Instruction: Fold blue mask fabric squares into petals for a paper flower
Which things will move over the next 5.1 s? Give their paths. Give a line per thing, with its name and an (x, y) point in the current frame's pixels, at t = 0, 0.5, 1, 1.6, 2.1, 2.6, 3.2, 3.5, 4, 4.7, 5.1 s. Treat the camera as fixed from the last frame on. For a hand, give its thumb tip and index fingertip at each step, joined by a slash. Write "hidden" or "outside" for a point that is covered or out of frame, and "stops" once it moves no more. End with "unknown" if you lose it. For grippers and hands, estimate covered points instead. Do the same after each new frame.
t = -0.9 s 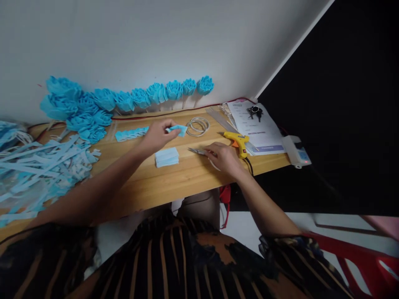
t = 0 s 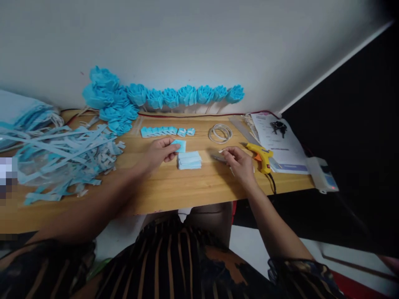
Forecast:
left hand: (184, 146)/(176, 149) (177, 142)/(172, 146) (180, 144)/(175, 150) (178, 144)/(174, 148) (177, 143)/(173, 148) (176, 143)/(173, 148) (175, 141)/(173, 148) (174, 142)/(173, 147) (178, 147)/(177, 150) (177, 143)/(174, 147) (179, 147)/(173, 151)
right hand: (222, 151)/(221, 152) (183, 128)/(179, 125) (180, 137)/(180, 128) (186, 135)/(182, 133) (182, 140)/(178, 141) (184, 140)/(180, 140) (182, 143)/(177, 143) (181, 146)/(176, 145) (181, 147)/(176, 135) (181, 144)/(177, 131) (185, 136)/(180, 126)

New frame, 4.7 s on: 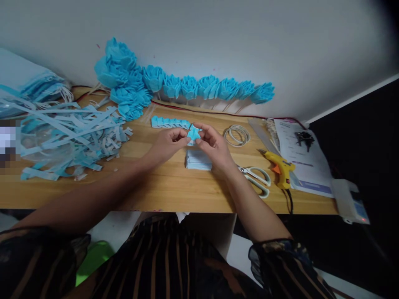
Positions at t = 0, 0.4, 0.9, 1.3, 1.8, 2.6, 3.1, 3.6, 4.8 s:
blue fabric petal piece: (194, 134) (191, 135) (194, 135) (194, 136) (194, 137) (194, 140) (195, 141) (194, 140) (198, 142)
left hand: (190, 138)/(186, 142) (191, 143)/(184, 147) (192, 143)/(184, 149) (192, 144)/(186, 151) (195, 144)/(189, 150) (194, 146)/(189, 153) (195, 147)/(190, 154) (196, 146)/(190, 154) (197, 148)/(191, 157)
right hand: (194, 140)/(191, 125) (200, 132)/(196, 120) (238, 158)/(233, 154) (234, 162)/(231, 162) (236, 158)/(235, 160) (208, 140)/(203, 141) (205, 141)/(201, 142) (202, 142)/(198, 144) (198, 145)/(196, 130)

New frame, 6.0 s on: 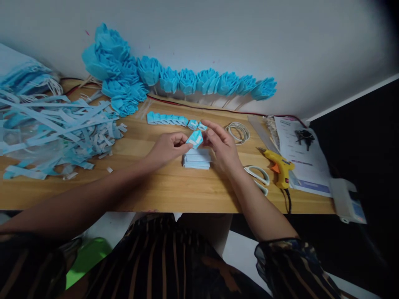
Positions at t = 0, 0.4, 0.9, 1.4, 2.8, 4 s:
right hand: (205, 130)/(199, 123) (199, 136)/(196, 125) (193, 142)/(193, 126) (198, 136)/(196, 124) (197, 137)/(195, 125) (191, 147)/(186, 130)

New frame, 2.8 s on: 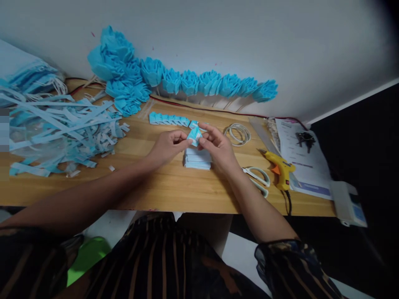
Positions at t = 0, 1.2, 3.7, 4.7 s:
blue fabric petal piece: (195, 135) (194, 141) (211, 132) hidden
right hand: (199, 137)/(196, 126) (193, 147)/(188, 130) (207, 141)/(203, 145) (210, 138)/(205, 140)

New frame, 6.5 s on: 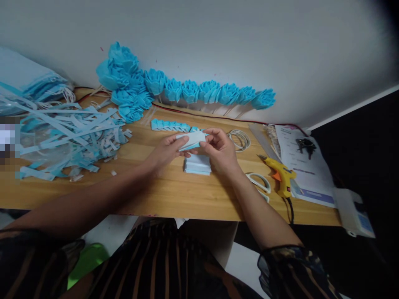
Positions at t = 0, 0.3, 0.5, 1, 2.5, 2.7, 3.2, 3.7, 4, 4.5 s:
pale blue mask fabric square: (191, 140) (192, 138) (191, 139) (192, 142) (178, 134) (180, 135) (184, 134) (183, 145) stops
thin white tape roll: (240, 140) (240, 140) (240, 140) (240, 140) (240, 140) (240, 140) (240, 140) (241, 139) (237, 130) (245, 147)
left hand: (191, 138)/(196, 137) (193, 145)/(192, 129) (190, 142)/(189, 129) (191, 147)/(192, 132) (181, 129)/(178, 136) (179, 130)/(176, 137) (179, 132)/(176, 138) (182, 136)/(179, 124) (208, 140)/(213, 132) (229, 148)/(230, 150)
right hand: (199, 142)/(202, 133) (200, 142)/(202, 129) (198, 142)/(200, 129) (195, 147)/(192, 135) (217, 177)/(213, 174) (229, 202)/(224, 197) (252, 189)/(249, 176) (249, 146)/(240, 143) (241, 142)/(238, 143) (257, 143)/(246, 137)

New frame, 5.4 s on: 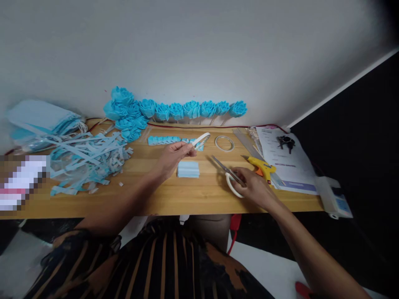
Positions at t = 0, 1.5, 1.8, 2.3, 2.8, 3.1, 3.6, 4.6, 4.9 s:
white-handled scissors: (228, 174) (217, 172) (221, 172) (207, 196) (228, 189) (227, 185) (222, 181) (225, 182) (213, 202)
thin white tape roll: (200, 140) (206, 151) (207, 150) (203, 148) (201, 149) (203, 151) (208, 156) stops
left hand: (195, 144)/(193, 152) (199, 162)/(199, 165) (201, 162)/(202, 165) (198, 156)/(199, 161) (196, 153)/(193, 165) (197, 157)/(197, 169) (202, 167)/(201, 176) (203, 167)/(204, 173) (200, 161)/(202, 167)
right hand: (232, 180)/(230, 171) (223, 176)/(203, 174) (224, 173)/(205, 173) (204, 204)/(195, 191) (236, 197)/(214, 190) (236, 192)/(213, 187) (233, 186)/(210, 184) (226, 188)/(208, 186) (211, 222)/(199, 206)

